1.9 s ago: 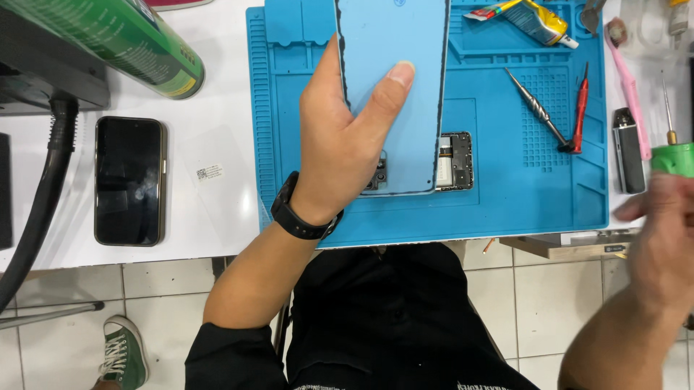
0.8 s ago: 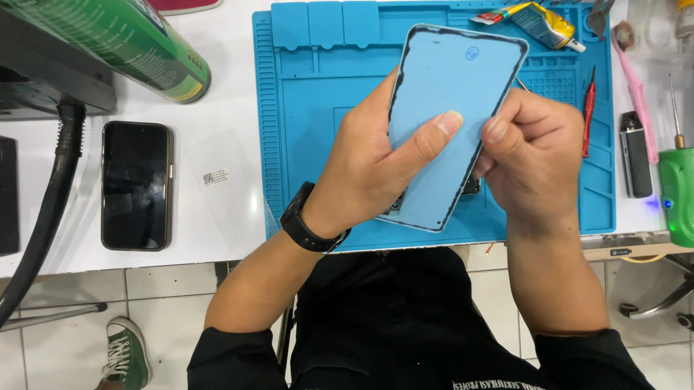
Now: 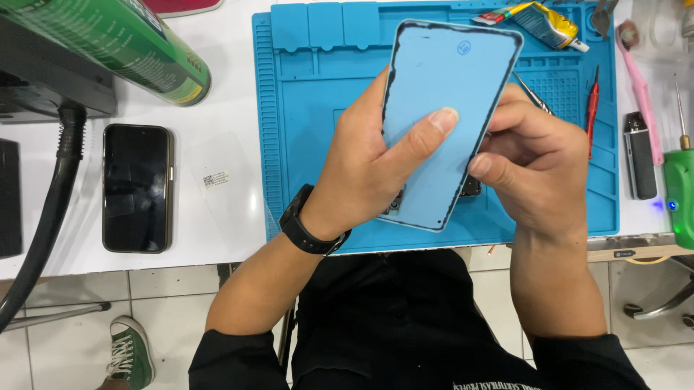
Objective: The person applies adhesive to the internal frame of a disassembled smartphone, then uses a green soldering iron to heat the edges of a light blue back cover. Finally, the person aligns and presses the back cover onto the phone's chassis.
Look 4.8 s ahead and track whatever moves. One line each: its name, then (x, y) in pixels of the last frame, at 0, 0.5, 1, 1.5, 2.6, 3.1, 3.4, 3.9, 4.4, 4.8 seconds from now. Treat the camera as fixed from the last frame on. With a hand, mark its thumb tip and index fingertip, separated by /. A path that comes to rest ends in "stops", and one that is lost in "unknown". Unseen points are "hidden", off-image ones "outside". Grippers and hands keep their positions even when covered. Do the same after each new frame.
light blue phone back cover: (445, 125) (461, 147) (457, 191) (447, 65) (441, 109) (453, 115) (423, 89) (414, 87) (435, 99) (446, 103)
green soldering iron tool: (682, 191) (682, 191) (682, 191) (682, 191) (682, 191) (682, 191) (684, 183) (684, 179) (556, 204) (503, 199)
left hand: (445, 122)/(444, 92) (467, 152)/(469, 121) (479, 192)/(460, 183) (457, 129)/(453, 81) (448, 117)/(439, 58) (457, 129)/(452, 73) (428, 106)/(427, 53) (424, 103)/(426, 46) (440, 112)/(440, 55) (445, 115)/(453, 68)
right hand: (475, 168)/(477, 134) (543, 107)/(528, 70) (506, 133)/(506, 134) (510, 129)/(536, 115) (467, 187)/(463, 207) (556, 132)/(524, 184) (673, 130)/(686, 103) (659, 179)/(690, 166) (528, 214)/(572, 168) (485, 214)/(513, 168)

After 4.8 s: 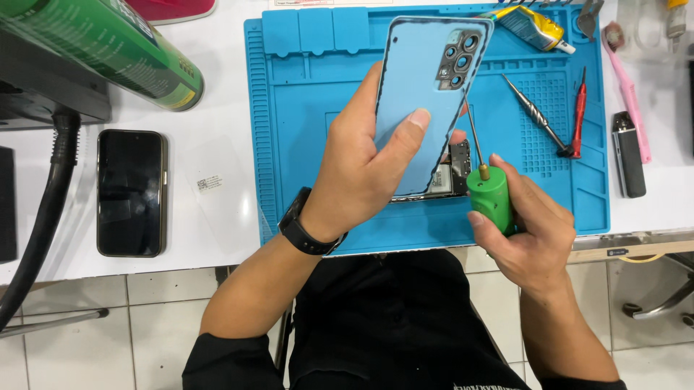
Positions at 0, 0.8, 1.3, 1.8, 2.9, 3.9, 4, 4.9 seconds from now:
light blue phone back cover: (427, 106) (430, 109) (430, 109) (431, 108) (417, 113) (468, 183) (459, 192) (462, 209)
green soldering iron tool: (490, 200) (491, 200) (492, 200) (491, 200) outside (670, 185) stops
left hand: (426, 118)/(434, 73) (430, 122)/(441, 78) (430, 122)/(441, 79) (430, 122)/(442, 80) (422, 115)/(425, 77) (470, 196)/(455, 182) (464, 204)/(457, 180) (447, 199)/(461, 170)
right hand: (474, 215)/(500, 169) (477, 214)/(500, 170) (478, 214)/(501, 170) (476, 215)/(500, 169) (669, 193)/(676, 196) (532, 148)/(540, 132) (525, 139)/(529, 149) (512, 279)/(427, 210)

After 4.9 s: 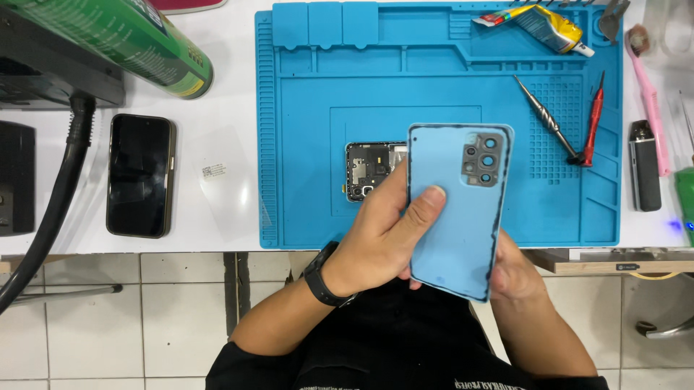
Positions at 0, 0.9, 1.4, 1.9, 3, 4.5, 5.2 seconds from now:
light blue phone back cover: (457, 209) (551, 147) (554, 148) (498, 139) (426, 160) (430, 144) (431, 145)
left hand: (438, 197)/(460, 169) (367, 214)/(343, 141) (366, 213)/(341, 143) (369, 216)/(344, 143) (380, 205)/(365, 118) (379, 191)/(365, 101) (382, 194)/(368, 104)
right hand: (501, 283)/(425, 208) (549, 217)/(526, 172) (557, 215)/(526, 170) (510, 204)/(533, 144) (472, 209)/(476, 139) (498, 193)/(505, 121) (499, 194)/(508, 122)

